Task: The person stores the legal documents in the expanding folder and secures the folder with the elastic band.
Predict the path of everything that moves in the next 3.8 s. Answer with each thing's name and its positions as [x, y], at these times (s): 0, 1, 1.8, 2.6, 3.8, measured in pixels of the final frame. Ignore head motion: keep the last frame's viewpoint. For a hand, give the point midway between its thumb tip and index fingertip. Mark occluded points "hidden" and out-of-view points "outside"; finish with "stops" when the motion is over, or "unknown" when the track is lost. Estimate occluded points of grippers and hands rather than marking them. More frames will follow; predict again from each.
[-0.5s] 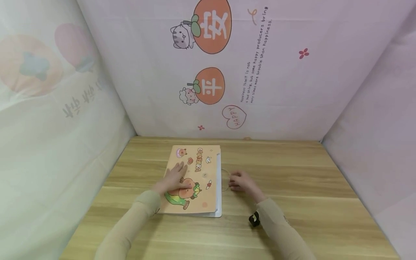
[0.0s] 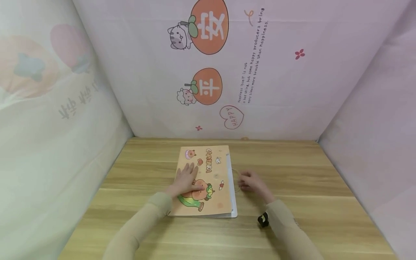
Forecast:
orange cartoon expanding folder with elastic band: [205, 181] [213, 180] stops
right hand: [244, 177] [247, 182] [244, 180] [236, 175] [229, 176]

